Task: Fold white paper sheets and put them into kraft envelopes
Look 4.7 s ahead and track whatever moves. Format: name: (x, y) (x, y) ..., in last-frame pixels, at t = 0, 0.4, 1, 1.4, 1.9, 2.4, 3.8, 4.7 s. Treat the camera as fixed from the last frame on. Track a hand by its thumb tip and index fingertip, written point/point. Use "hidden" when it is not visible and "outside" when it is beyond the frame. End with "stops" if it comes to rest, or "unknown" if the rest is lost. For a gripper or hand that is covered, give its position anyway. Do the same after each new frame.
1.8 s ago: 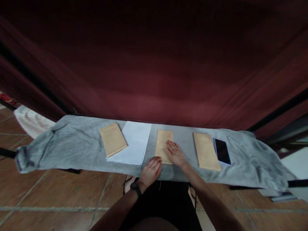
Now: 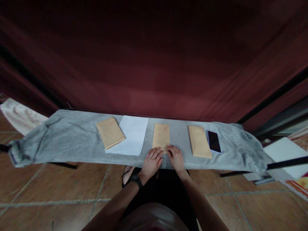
left hand: (161, 159)/(164, 152) (162, 160)/(164, 152) (166, 149)/(167, 141) (170, 136)/(170, 129) (169, 138)/(170, 132) (169, 147)/(171, 141) (160, 162)/(161, 152) (154, 150)/(153, 143)
right hand: (169, 152)/(166, 150) (165, 161)/(163, 153) (168, 160)/(165, 152) (168, 159)/(165, 151) (168, 159)/(165, 151) (168, 160)/(165, 152) (167, 162)/(166, 153) (165, 161)/(163, 152)

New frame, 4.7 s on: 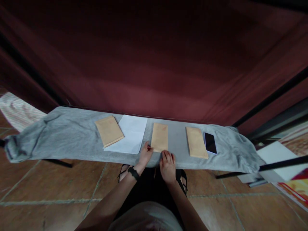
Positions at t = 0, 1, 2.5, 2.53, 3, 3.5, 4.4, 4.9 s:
left hand: (152, 149)/(152, 142) (157, 150)/(156, 141) (170, 142)/(170, 135) (170, 142)/(170, 135) (170, 149)/(171, 142) (168, 158)/(172, 150) (168, 169)/(170, 156) (166, 170)/(170, 157)
right hand: (163, 160)/(162, 151) (163, 153)/(160, 156) (169, 160)/(165, 153) (169, 160)/(165, 154) (171, 159)/(166, 154) (172, 159)/(169, 157) (171, 158)/(168, 153) (169, 159)/(166, 152)

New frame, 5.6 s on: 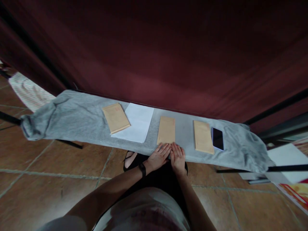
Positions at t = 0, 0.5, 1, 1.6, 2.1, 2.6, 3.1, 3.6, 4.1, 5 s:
left hand: (168, 161)/(171, 149) (164, 156)/(164, 145) (162, 154)/(164, 145) (163, 152)/(162, 143) (174, 148)/(175, 140) (171, 142)/(171, 133) (172, 138)/(172, 130) (177, 132)/(175, 125) (177, 132)/(175, 124) (173, 137)/(174, 131)
right hand: (172, 153)/(171, 145) (174, 154)/(174, 146) (165, 153)/(165, 145) (171, 153)/(171, 145) stops

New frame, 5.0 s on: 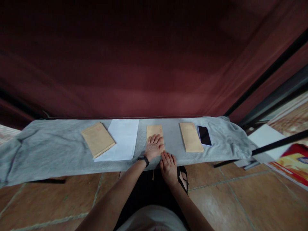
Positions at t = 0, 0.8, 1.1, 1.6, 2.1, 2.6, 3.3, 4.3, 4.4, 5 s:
left hand: (162, 145)/(163, 139) (160, 160)/(163, 152) (160, 163)/(162, 154) (157, 166)/(159, 155) (157, 168)/(159, 156) (156, 170)/(157, 157) (158, 165)/(157, 154) (164, 136)/(162, 129) (165, 135)/(162, 128) (162, 142)/(163, 136)

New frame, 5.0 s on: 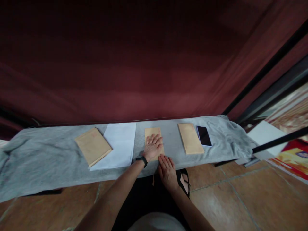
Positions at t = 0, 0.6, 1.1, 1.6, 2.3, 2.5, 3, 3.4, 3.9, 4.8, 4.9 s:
left hand: (161, 145)/(162, 139) (158, 157)/(161, 149) (156, 169)/(159, 160) (154, 172)/(157, 161) (153, 172)/(154, 161) (154, 172)/(154, 160) (149, 164)/(147, 154) (154, 158)/(151, 157) (153, 157)/(149, 153) (155, 157)/(155, 151) (159, 155)/(159, 148)
right hand: (161, 167)/(159, 157) (162, 168)/(159, 159) (165, 167)/(162, 159) (163, 166)/(161, 158) (165, 158)/(164, 156) (165, 156)/(163, 154) (164, 155)/(164, 158) (162, 158)/(162, 159) (166, 157)/(166, 155) (162, 164)/(160, 155) (162, 164)/(160, 155)

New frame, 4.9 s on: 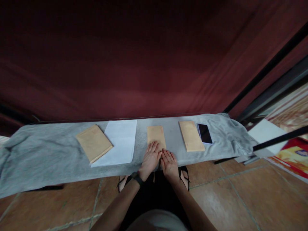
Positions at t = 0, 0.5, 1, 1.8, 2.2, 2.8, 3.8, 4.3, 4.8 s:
left hand: (159, 152)/(159, 145) (164, 140)/(163, 132) (166, 135)/(163, 128) (163, 144)/(164, 137) (161, 148)/(163, 142) (160, 170)/(162, 158) (156, 172)/(158, 160) (152, 171)/(155, 160) (151, 166)/(153, 158)
right hand: (163, 161)/(160, 153) (163, 160)/(160, 151) (163, 159)/(160, 151) (163, 160)/(161, 152) (163, 161)/(161, 153) (167, 165)/(164, 155) (169, 167)/(166, 158) (163, 167)/(161, 157) (167, 164)/(166, 155)

